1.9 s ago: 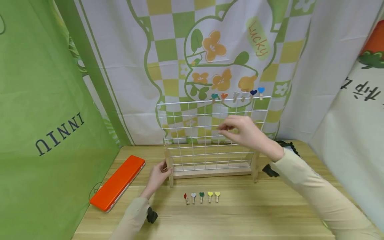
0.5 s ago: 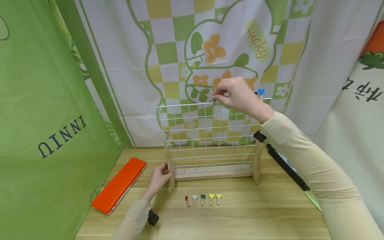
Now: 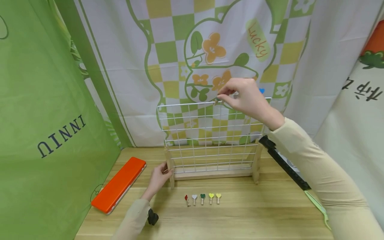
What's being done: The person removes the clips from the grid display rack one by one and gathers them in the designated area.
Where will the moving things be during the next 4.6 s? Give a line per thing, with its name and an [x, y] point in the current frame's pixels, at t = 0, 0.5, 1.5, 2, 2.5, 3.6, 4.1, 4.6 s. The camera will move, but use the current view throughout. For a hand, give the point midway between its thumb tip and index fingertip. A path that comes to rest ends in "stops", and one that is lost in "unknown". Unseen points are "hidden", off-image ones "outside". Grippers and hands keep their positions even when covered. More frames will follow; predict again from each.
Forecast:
teal heart clip: [218, 100] [222, 145] [225, 198] stops
right hand: [221, 97] [224, 144] [225, 192] [225, 192] [226, 180] [229, 94] [225, 98] [228, 96]

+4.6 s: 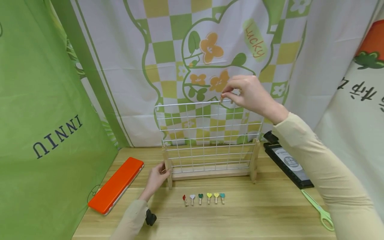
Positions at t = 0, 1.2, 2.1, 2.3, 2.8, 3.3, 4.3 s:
orange heart clip: [223, 98] [226, 186] [229, 198] stops
right hand: [225, 96] [227, 184] [229, 192] [229, 192] [230, 184] [233, 138] [236, 96]

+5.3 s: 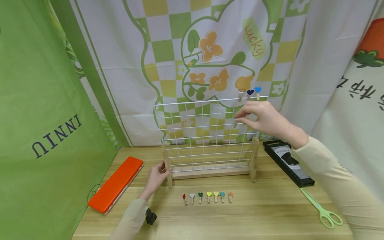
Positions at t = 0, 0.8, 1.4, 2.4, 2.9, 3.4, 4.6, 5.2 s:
white heart clip: [236, 123] [237, 181] [237, 196] stops
white heart clip: [241, 97] [241, 97] [241, 97] [241, 97] [241, 97] [241, 96] [240, 124] [241, 177]
right hand: [240, 120] [238, 180] [238, 190] [242, 144] [249, 93] [243, 94] [244, 122] [242, 175]

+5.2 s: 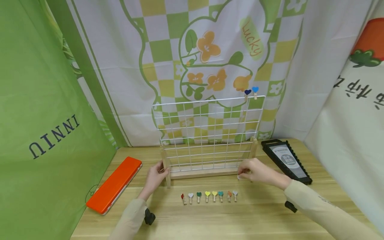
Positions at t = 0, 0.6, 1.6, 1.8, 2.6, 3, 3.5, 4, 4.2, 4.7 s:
white heart clip: [239, 177] [242, 194] stops
navy heart clip: [247, 93] [247, 93] [247, 93] [247, 93] [247, 93] [247, 93] [247, 94] [248, 93] [250, 96] [247, 140]
right hand: [241, 174] [242, 189] [243, 160] [247, 136] [250, 92] [249, 93] [249, 94] [251, 91] [253, 97] [248, 139]

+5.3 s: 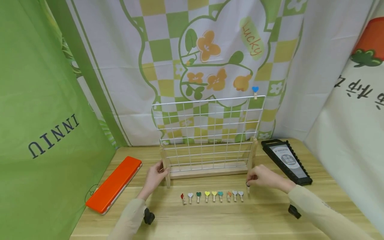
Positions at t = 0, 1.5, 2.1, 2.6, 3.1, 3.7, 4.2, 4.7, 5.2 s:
bright blue heart clip: [255, 91] [255, 91] [255, 91] [255, 91] [256, 94] [265, 96] [262, 135] [255, 176] [255, 194]
right hand: [248, 183] [253, 155] [268, 89] [258, 89] [259, 91] [268, 95] [265, 134] [257, 172] [254, 189]

